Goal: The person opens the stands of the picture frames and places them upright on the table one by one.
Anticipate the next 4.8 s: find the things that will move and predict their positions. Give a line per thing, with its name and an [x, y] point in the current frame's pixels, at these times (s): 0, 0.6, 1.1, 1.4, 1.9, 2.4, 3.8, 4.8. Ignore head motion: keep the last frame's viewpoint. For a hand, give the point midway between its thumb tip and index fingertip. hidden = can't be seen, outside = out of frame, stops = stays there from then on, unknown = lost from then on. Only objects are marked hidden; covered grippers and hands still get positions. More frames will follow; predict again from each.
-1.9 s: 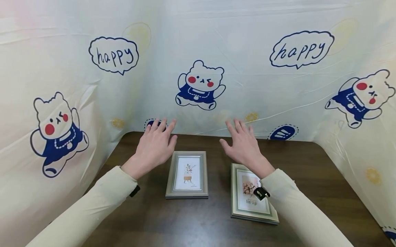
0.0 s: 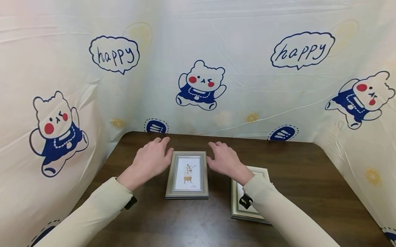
left hand: [163, 145] [164, 154] [163, 160] [164, 166] [163, 174] [163, 177] [164, 179] [164, 181]
right hand: [203, 150] [201, 156] [199, 158] [197, 159] [196, 162] [196, 163] [196, 165] [196, 167]

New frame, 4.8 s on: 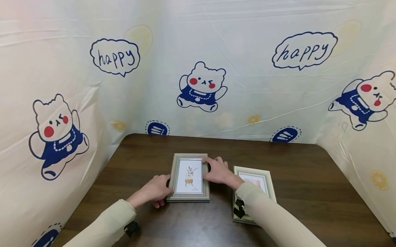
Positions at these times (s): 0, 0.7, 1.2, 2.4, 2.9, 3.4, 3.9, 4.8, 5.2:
gray-beige picture frame with potted plant print: [189, 177] [189, 176] [189, 175] [191, 172] [190, 170] [192, 169] [193, 169] [194, 166] [194, 165]
left hand: [165, 183] [165, 182] [165, 181] [167, 178] [166, 177] [168, 180] [170, 180] stops
right hand: [197, 169] [197, 169] [197, 168] [199, 164] [199, 162] [200, 161] [201, 160] [202, 157] [202, 156]

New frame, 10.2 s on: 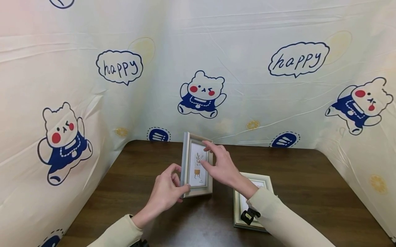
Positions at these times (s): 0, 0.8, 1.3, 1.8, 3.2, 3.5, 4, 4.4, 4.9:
left hand: [181, 181] [184, 180] [184, 179] [184, 180] [188, 182] [189, 182] stops
right hand: [195, 152] [190, 146] [188, 142] [187, 140] [189, 139] [189, 139] [191, 139] stops

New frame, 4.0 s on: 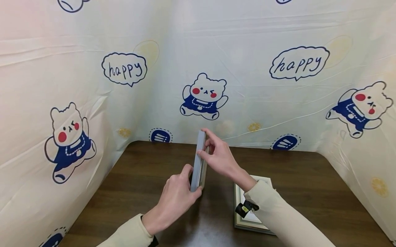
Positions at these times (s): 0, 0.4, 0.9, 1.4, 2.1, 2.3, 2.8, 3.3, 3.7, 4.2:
left hand: [192, 182] [193, 181] [194, 181] [194, 180] [186, 166] stops

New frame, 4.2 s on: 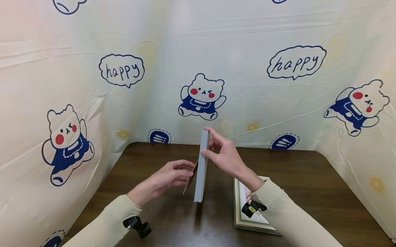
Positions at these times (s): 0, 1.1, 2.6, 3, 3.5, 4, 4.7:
left hand: [187, 169] [182, 168] [183, 167] [182, 163] [189, 165] [196, 177] [195, 181]

